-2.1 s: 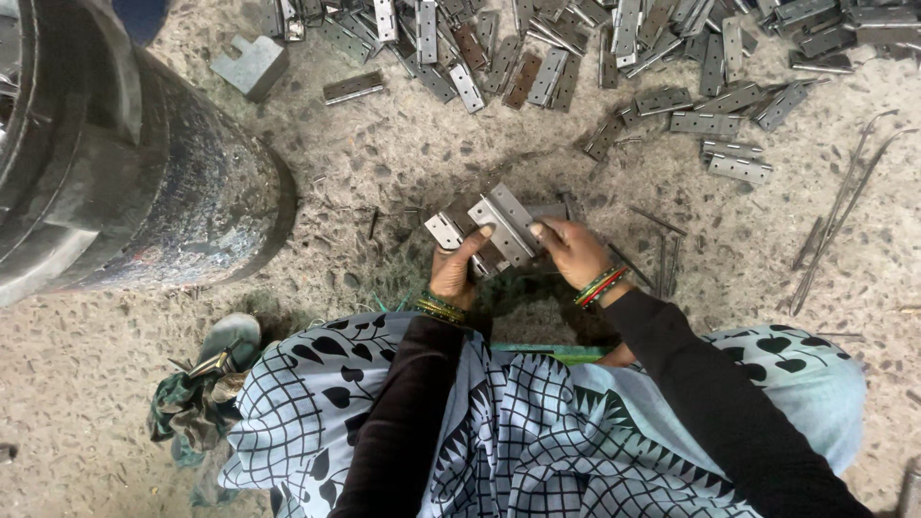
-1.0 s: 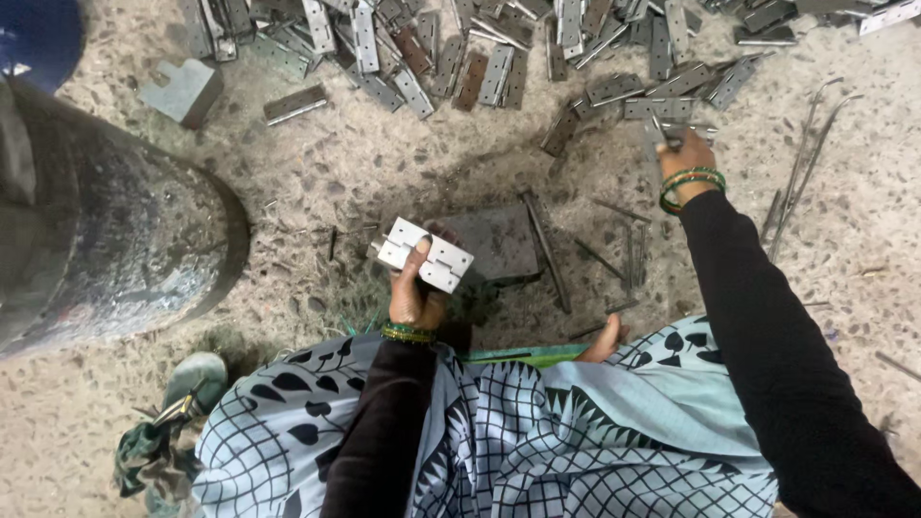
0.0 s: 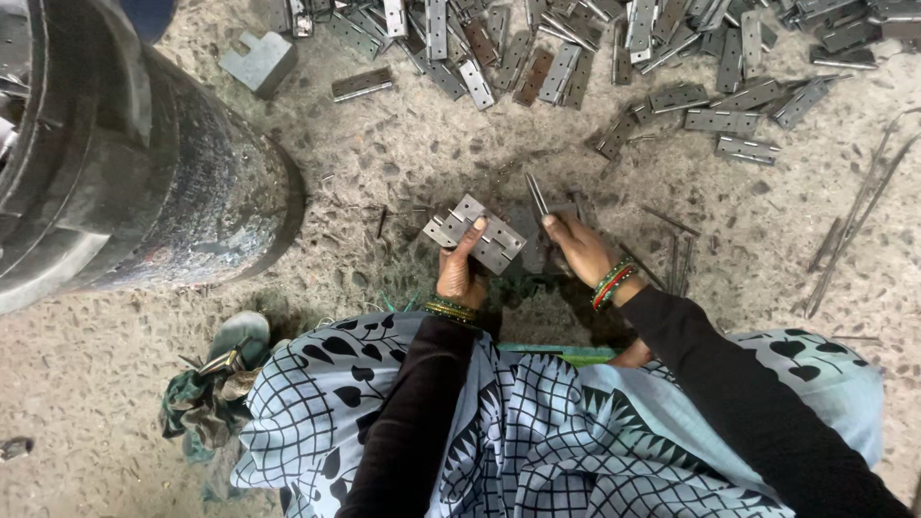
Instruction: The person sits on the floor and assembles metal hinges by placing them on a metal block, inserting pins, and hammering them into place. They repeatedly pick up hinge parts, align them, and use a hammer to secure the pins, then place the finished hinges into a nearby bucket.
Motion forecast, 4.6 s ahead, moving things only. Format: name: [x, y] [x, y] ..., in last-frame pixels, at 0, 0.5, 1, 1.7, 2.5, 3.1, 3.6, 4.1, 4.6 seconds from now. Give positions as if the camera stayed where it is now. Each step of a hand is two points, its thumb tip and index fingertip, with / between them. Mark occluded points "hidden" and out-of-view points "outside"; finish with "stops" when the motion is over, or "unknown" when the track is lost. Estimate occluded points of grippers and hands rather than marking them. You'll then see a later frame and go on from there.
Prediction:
stack of metal hinges: [476, 235] [471, 239] [470, 238] [506, 222] [528, 237] [529, 235] [525, 243] [527, 245] [494, 227]
steel butt hinge: [538, 199] [506, 224] [518, 219] hidden hidden hidden hidden hidden hidden
thin metal hammer: [576, 209] [576, 209] hidden hidden [582, 218] [531, 222] [544, 214] [577, 215] [587, 212]
left hand: [477, 228]/[472, 218] [487, 230]/[478, 215] [480, 228]/[474, 215] [533, 244]/[512, 204] [543, 256]/[539, 221] [541, 265]/[537, 224] [541, 263]/[536, 224] [539, 265]/[538, 230] [519, 239]/[509, 217]
right hand: [544, 223]/[543, 222] [525, 250]/[535, 226] [544, 225]/[544, 215] [542, 244]/[546, 197] [588, 237]/[602, 243] [576, 261]/[577, 273] [593, 270]/[585, 265] [589, 265]/[587, 269] [588, 239]/[593, 254]

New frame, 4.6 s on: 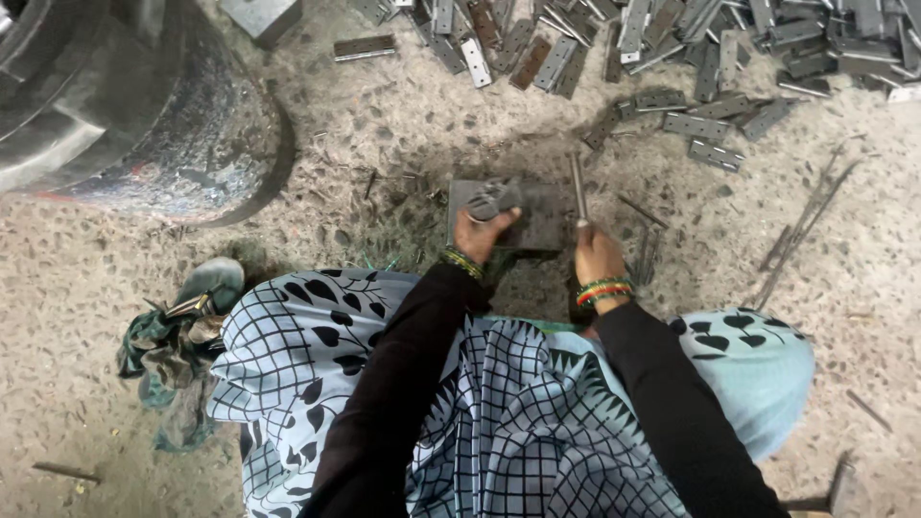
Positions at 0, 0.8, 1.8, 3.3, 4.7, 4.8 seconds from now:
stack of metal hinges: [492, 200] hidden outside [19, 6] [1, 6] [6, 16]
thin metal hammer: [580, 194] [571, 252] stops
long bent wire hook: [806, 223] [848, 200] [794, 53] outside [581, 176] [601, 186]
left hand: [515, 213]/[507, 192] [9, 75]/[18, 78] outside outside outside outside
right hand: [577, 223]/[580, 240] [762, 222]/[773, 232] [745, 93]/[734, 100] [622, 50]/[632, 36] [616, 238]/[622, 216] [626, 234]/[632, 213]

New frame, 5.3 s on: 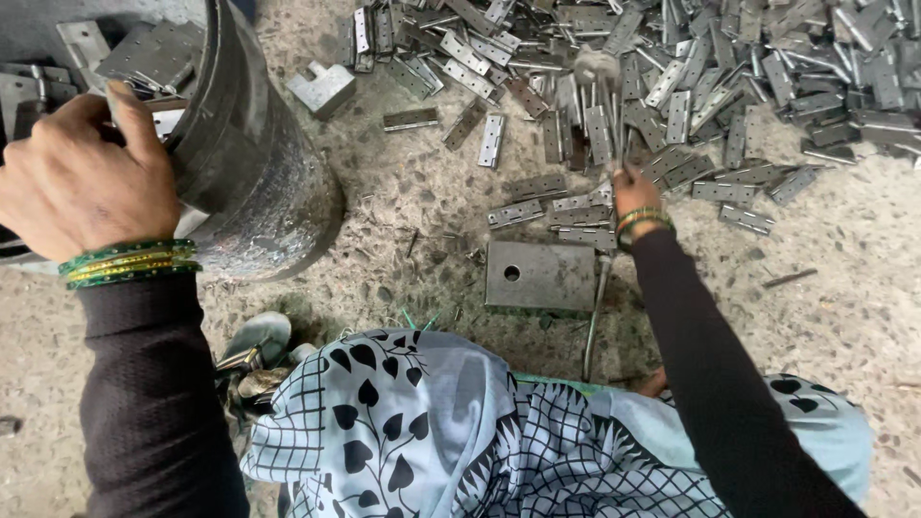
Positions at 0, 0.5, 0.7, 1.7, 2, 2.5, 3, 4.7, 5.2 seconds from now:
stack of metal hinges: [155, 115] [150, 108] [145, 115] [164, 105] [152, 110] [140, 103] [166, 114] hidden [132, 134]
long bent wire hook: [616, 122] [676, 189] [749, 116] [683, 133] [674, 70] [590, 241] [718, 115] [732, 216] [674, 227]
left hand: [103, 95]/[98, 115] [116, 104]/[111, 114] [104, 114]/[126, 136] [128, 97]/[125, 112] [111, 108]/[126, 123] [113, 101]/[115, 108] [125, 110]/[133, 125] unknown
right hand: [617, 166]/[624, 161] [678, 242]/[682, 230] [744, 143]/[743, 138] [673, 185]/[674, 182] [667, 129]/[671, 125] [609, 309]/[615, 289] [701, 148]/[703, 152] [726, 245]/[733, 232] [649, 270]/[657, 262]

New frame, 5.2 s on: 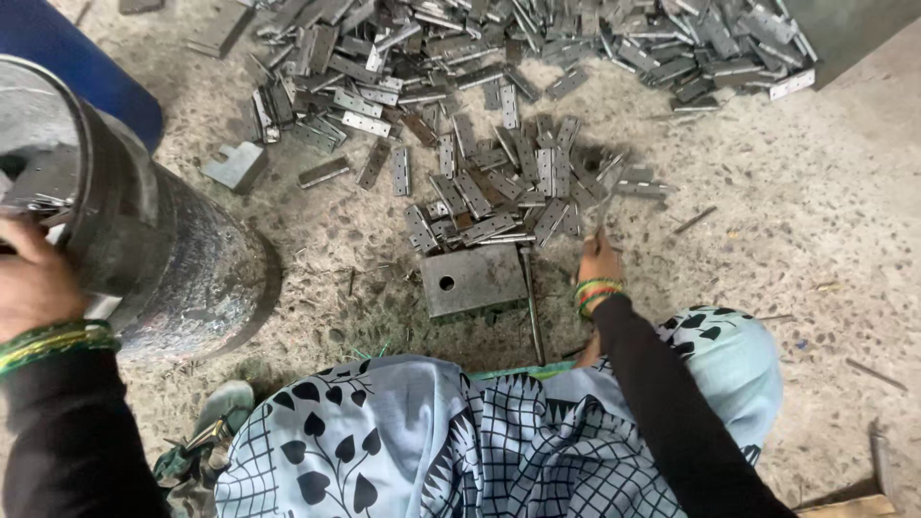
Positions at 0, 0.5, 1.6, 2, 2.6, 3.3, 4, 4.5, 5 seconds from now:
stack of metal hinges: [43, 224] [62, 280] hidden hidden hidden hidden hidden hidden hidden
long bent wire hook: [607, 194] [602, 236] [666, 238] stops
stack of metal hinges: hidden hidden hidden hidden hidden [477, 231] [512, 244] [484, 294] [495, 313]
left hand: [48, 234]/[51, 255] [191, 328]/[87, 278] [207, 480]/[163, 436] [449, 439]/[459, 375] [492, 322]/[481, 290] [500, 363]/[493, 357] [472, 302]/[486, 301] [454, 307]/[478, 308] [499, 321]/[503, 321]
right hand: [589, 240]/[597, 230] [597, 288]/[600, 289] [530, 309]/[518, 277] [466, 429]/[455, 396] [534, 247]/[528, 224] [490, 241]/[485, 220] [518, 255]/[516, 254] [498, 288]/[503, 299] [576, 201]/[593, 195]

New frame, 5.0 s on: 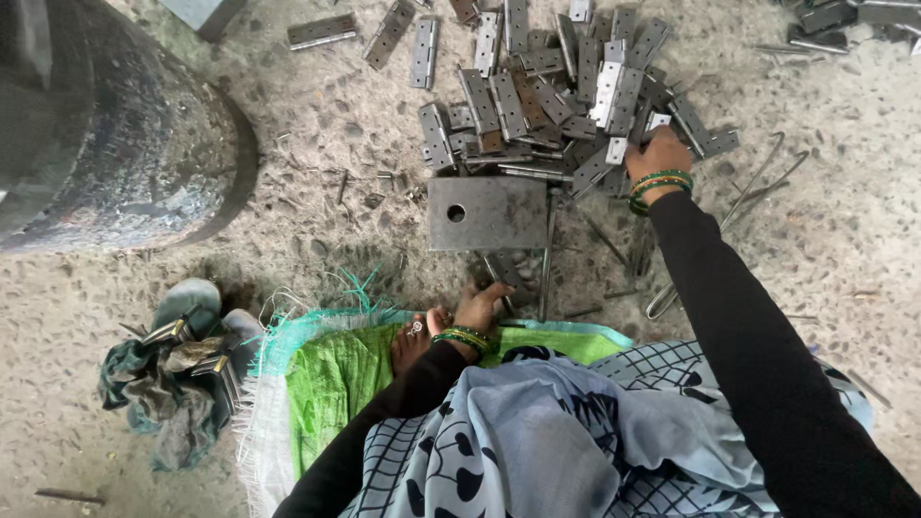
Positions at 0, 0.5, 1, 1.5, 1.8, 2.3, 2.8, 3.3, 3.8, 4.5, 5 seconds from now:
stack of metal hinges: [504, 273] [481, 290] [480, 280] [471, 284] [468, 282] [468, 277] [468, 272] [464, 267] [461, 270] [459, 270] [465, 274]
steel butt hinge: [640, 144] [584, 191] [574, 194] hidden hidden hidden hidden hidden hidden hidden hidden
steel butt hinge: hidden hidden hidden [589, 191] [612, 150] [517, 222] [513, 234] [506, 237] [491, 254] hidden hidden
steel butt hinge: hidden hidden hidden hidden hidden [610, 168] [610, 168] [610, 168] [610, 168] [615, 150] [615, 174]
left hand: [508, 286]/[510, 282] [485, 278]/[498, 277] [464, 265]/[495, 268] [482, 273]/[488, 267] [480, 271]/[491, 263] [483, 272]/[489, 266] [483, 268]/[489, 260] [476, 268]/[475, 254] stops
right hand: [630, 146]/[653, 140] [578, 187]/[597, 181] [594, 202]/[596, 200] [597, 209]/[601, 179] [609, 177]/[632, 154] [528, 245]/[528, 206] [526, 237]/[524, 226] [525, 234]/[523, 221] [515, 254]/[506, 240] [586, 181]/[605, 168] [625, 157]/[630, 160]

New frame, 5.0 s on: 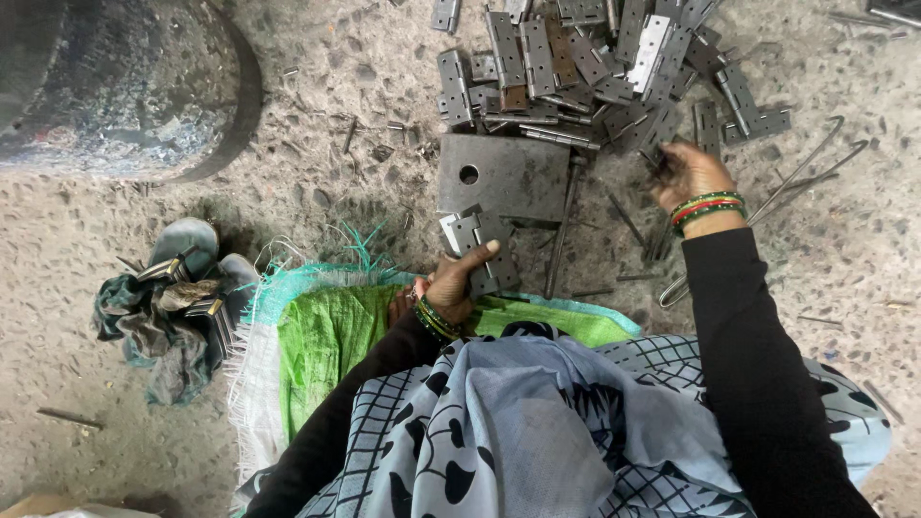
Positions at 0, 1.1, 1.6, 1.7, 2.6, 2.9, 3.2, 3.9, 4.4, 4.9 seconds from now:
stack of metal hinges: [476, 250] [474, 246] [461, 245] [468, 245] [474, 246] [460, 238] [484, 248] [478, 244] stops
steel butt hinge: [656, 158] [542, 175] [506, 224] [548, 181] [521, 190] hidden hidden hidden hidden hidden
steel butt hinge: hidden hidden hidden hidden [555, 139] [555, 139] [514, 121] [596, 152] [551, 187] [525, 201]
left hand: [491, 248]/[492, 236] [469, 236]/[482, 227] [470, 237]/[478, 225] [473, 238]/[478, 225] [471, 236]/[476, 223] [465, 234]/[482, 227] [492, 254]/[493, 242] [489, 247]/[493, 234] [486, 244]/[487, 232] [482, 243]/[485, 230]
right hand: [668, 139]/[674, 144] [543, 204]/[561, 186] [505, 238]/[505, 209] [543, 205]/[554, 185] [542, 196]/[556, 182] [478, 286]/[479, 266] [509, 124]/[516, 98] [608, 187]/[601, 189] [562, 218]/[559, 204] [532, 233]/[537, 229]

